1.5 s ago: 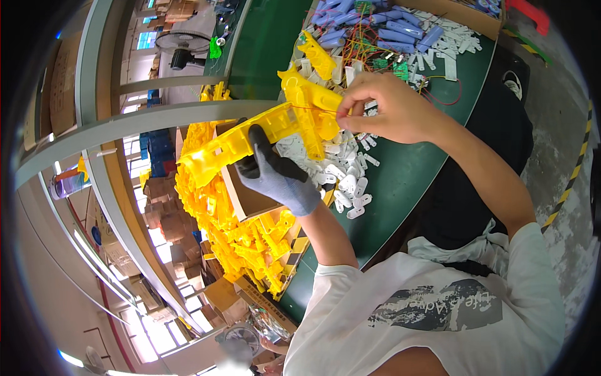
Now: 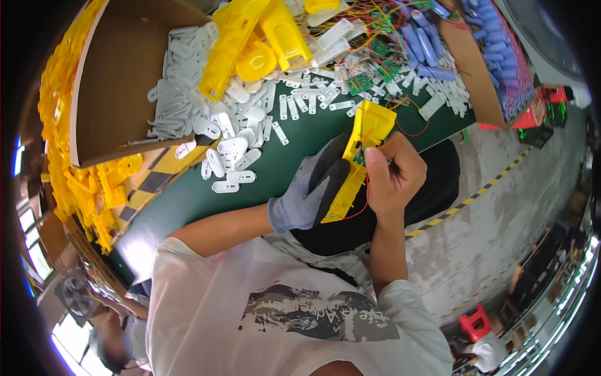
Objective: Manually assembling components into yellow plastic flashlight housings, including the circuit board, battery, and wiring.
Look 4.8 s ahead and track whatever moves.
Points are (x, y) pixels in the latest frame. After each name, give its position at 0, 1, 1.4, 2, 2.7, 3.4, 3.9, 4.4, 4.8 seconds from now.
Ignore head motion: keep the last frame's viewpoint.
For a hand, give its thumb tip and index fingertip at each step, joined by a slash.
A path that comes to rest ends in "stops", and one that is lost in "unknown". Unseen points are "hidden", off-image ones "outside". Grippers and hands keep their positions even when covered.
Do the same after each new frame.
yellow flashlight housing half: (356, 162) (354, 169) (352, 170) (334, 174) (300, 140) (315, 191) (308, 182) (315, 188) (283, 183)
green circuit board with wires: (362, 155) (362, 154) (359, 157) (335, 162) (271, 120) hidden hidden hidden hidden
left hand: (339, 161)/(350, 135) (344, 165)/(345, 151) (339, 165)/(350, 145) (334, 175)/(341, 156) (284, 138)/(282, 118) (303, 208)/(302, 196) (312, 203)/(320, 179) (308, 214)/(301, 199) (278, 204)/(271, 192)
right hand: (362, 150)/(371, 158) (372, 151)/(372, 166) (367, 161)/(365, 171) (349, 164)/(353, 175) (334, 188)/(359, 149) (351, 207)/(351, 173) (342, 202)/(339, 165) (344, 201)/(337, 165) (326, 162)/(313, 140)

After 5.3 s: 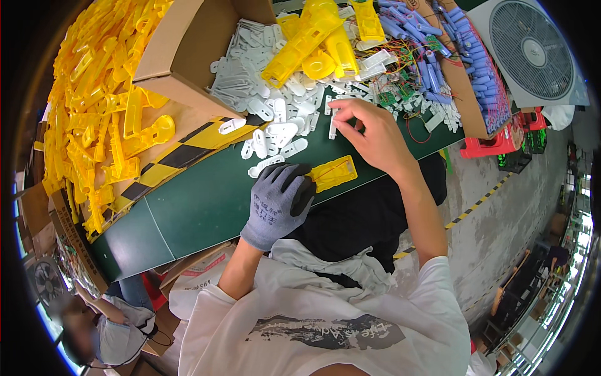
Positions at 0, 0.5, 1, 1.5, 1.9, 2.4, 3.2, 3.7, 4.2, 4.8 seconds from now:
yellow flashlight housing half: (319, 177) (346, 164) (351, 157) (346, 157) (347, 157) (346, 160) (345, 156) (344, 154) (343, 155) (342, 150)
small white plastic strip: (333, 125) (358, 141) (380, 157) (373, 155) (376, 155) (374, 157) hidden hidden hidden hidden
purple cylindrical battery: (438, 98) (438, 98) (438, 98) (438, 98) (438, 98) (438, 102) (362, 160) (352, 161) (348, 165) (367, 162)
left hand: (307, 193)/(309, 181) (329, 177)/(334, 165) (334, 172)/(339, 156) (325, 174)/(333, 157) (326, 172)/(333, 156) (326, 176)/(332, 158) (333, 170)/(332, 157) (329, 175)/(334, 156) (328, 178)/(331, 164) (320, 186)/(323, 172)
right hand: (340, 124)/(344, 121) (376, 164)/(382, 160) (383, 159)/(386, 154) (373, 157)/(376, 142) (438, 128)/(434, 123) (437, 108)/(439, 97) (359, 162)/(370, 152) (345, 170)/(353, 153) (351, 175)/(352, 163) (361, 182)/(360, 159)

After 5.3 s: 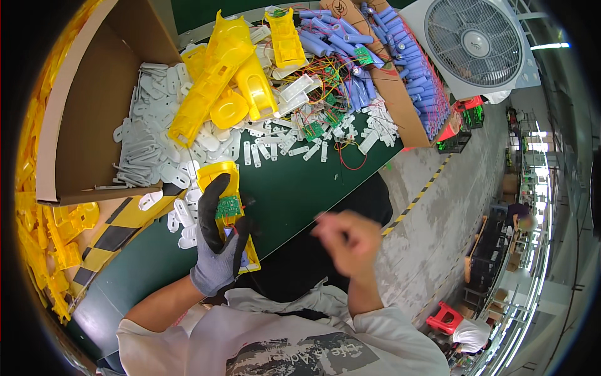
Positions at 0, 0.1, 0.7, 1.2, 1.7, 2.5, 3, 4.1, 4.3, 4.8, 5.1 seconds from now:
yellow flashlight housing half: (228, 218) (228, 217) (283, 223) (252, 214) (256, 212) (257, 212) (256, 207) (244, 210) (235, 211) (211, 205) (253, 16)
green circuit board with wires: (227, 207) (225, 207) (270, 245) (232, 207) (238, 207) (242, 205) (244, 208) (249, 212) (245, 216) (225, 193) outside
purple cylindrical battery: (241, 254) (240, 255) (244, 253) (247, 251) (252, 255) (257, 260) hidden (253, 260) (245, 253) (228, 237) (266, 22)
white oval plastic switch plate: (211, 191) (212, 192) (219, 194) (244, 193) (274, 191) (268, 205) (263, 205) (258, 211) (250, 217) (235, 193) hidden
left hand: (246, 228)/(224, 181) (242, 227)/(222, 181) (268, 260)/(281, 226) (229, 213)/(226, 177) (237, 214)/(240, 187) (243, 219)/(242, 190) (245, 221)/(243, 197) (242, 226)/(243, 206) (239, 230)/(240, 209) (233, 201)/(217, 165) outside
right hand: (319, 230)/(321, 217) (347, 192)/(347, 184) (222, 203)/(218, 185) (254, 197)/(241, 188) (269, 207)/(264, 162) (250, 220)/(255, 192) (257, 225)/(265, 186) (258, 226)/(256, 204) (252, 232)/(252, 209) (258, 229)/(259, 181) (285, 206)/(280, 214)

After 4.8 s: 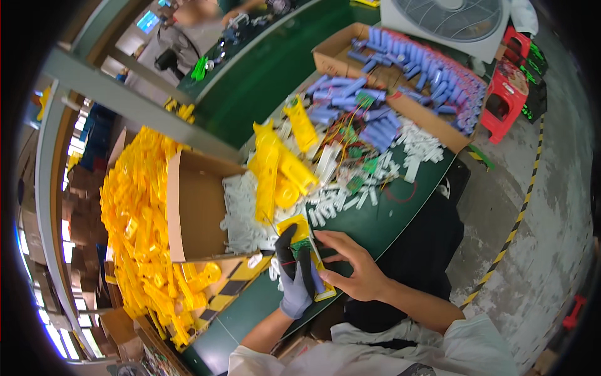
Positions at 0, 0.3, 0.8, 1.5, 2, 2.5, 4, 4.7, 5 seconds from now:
yellow flashlight housing half: (306, 258) (276, 113) (249, 84) (254, 69) (254, 69) (254, 69) (254, 69) hidden hidden
green circuit board with wires: (301, 248) (263, 95) hidden hidden hidden hidden hidden hidden hidden
purple cylindrical battery: (317, 280) (282, 116) (253, 85) (254, 78) (255, 69) (255, 69) (255, 69) hidden hidden
yellow flashlight housing half: (266, 177) (266, 177) (266, 177) (266, 177) (266, 177) (266, 177) (299, 226) (295, 229) (322, 255)
green circuit board with wires and white light strip: hidden hidden hidden hidden hidden hidden (389, 182) (363, 276) (367, 271)
left hand: (308, 253)/(293, 230) (268, 85)/(244, 88) (248, 72)/(242, 71) (251, 27)/(245, 31) (416, 228)/(409, 202) (339, 286)/(326, 265) (306, 245)/(290, 218) (321, 238)/(299, 227) (354, 255)/(339, 237)
right hand: (324, 270)/(318, 236) (350, 249)/(351, 256) (333, 294)/(331, 291) (328, 276)/(335, 274) (324, 297)/(319, 289) (352, 337)/(357, 329) (407, 167)/(414, 166) (360, 254)/(369, 256) (364, 238)/(367, 232)

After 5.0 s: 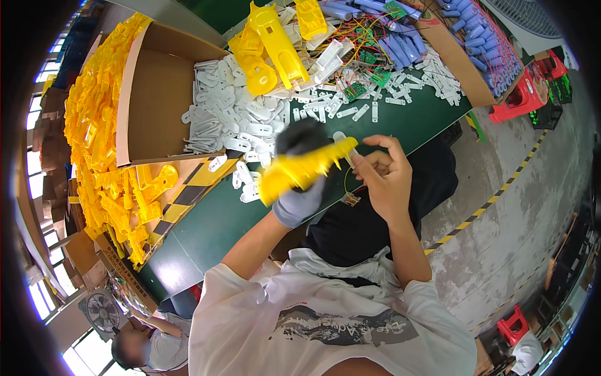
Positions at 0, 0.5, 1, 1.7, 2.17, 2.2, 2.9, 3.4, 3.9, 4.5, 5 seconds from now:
yellow flashlight housing half: (306, 166) (299, 135) (265, 119) (248, 133) (271, 120) (272, 120) (268, 119) (260, 132) (256, 130) (256, 129) (326, 145)
green circuit board with wires and white light strip: (350, 197) (355, 191) (344, 182) (347, 167) (346, 179) (346, 179) (366, 161) (377, 150) (384, 155) (394, 161) (372, 161)
left hand: (342, 174)/(331, 149) (319, 147)/(324, 130) (290, 133)/(273, 121) (265, 133)/(260, 128) (300, 134)/(278, 118) (301, 134)/(280, 118) (296, 132)/(276, 120) (286, 139)/(269, 130) (273, 132)/(267, 127) (276, 134)/(267, 127) (339, 173)/(312, 120)
right hand: (356, 158)/(360, 152) (357, 157)/(366, 142) (355, 193)/(354, 159) (358, 171)/(357, 146) (352, 189)/(356, 151) (351, 189)/(356, 150) (360, 173)/(369, 145) (366, 160)/(371, 137) (378, 163)/(388, 145) (392, 147)/(410, 134) (382, 120)/(383, 158)

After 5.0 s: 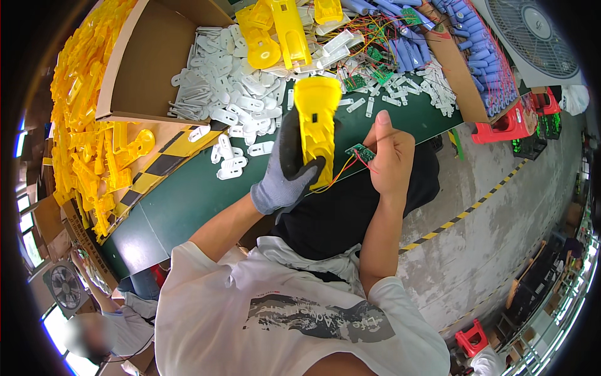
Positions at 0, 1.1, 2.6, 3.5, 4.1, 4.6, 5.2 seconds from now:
yellow flashlight housing half: (317, 130) (299, 126) (319, 132) (314, 133) (317, 133) (315, 135) (310, 137)
green circuit board with wires and white light strip: (361, 153) (340, 138) (322, 122) (317, 118) (319, 117) (316, 117) (309, 122)
left hand: (325, 161)/(306, 103) (293, 120)/(294, 101) (302, 124)/(316, 112) (306, 118)/(310, 101) (309, 118)/(316, 107) (306, 121)/(314, 111) (301, 127)/(306, 111)
right hand: (378, 114)/(371, 152) (349, 142)/(347, 137) (335, 125)/(340, 117) (331, 123)/(332, 130) (332, 121)/(333, 131) (328, 121)/(329, 132) (323, 125)/(325, 135)

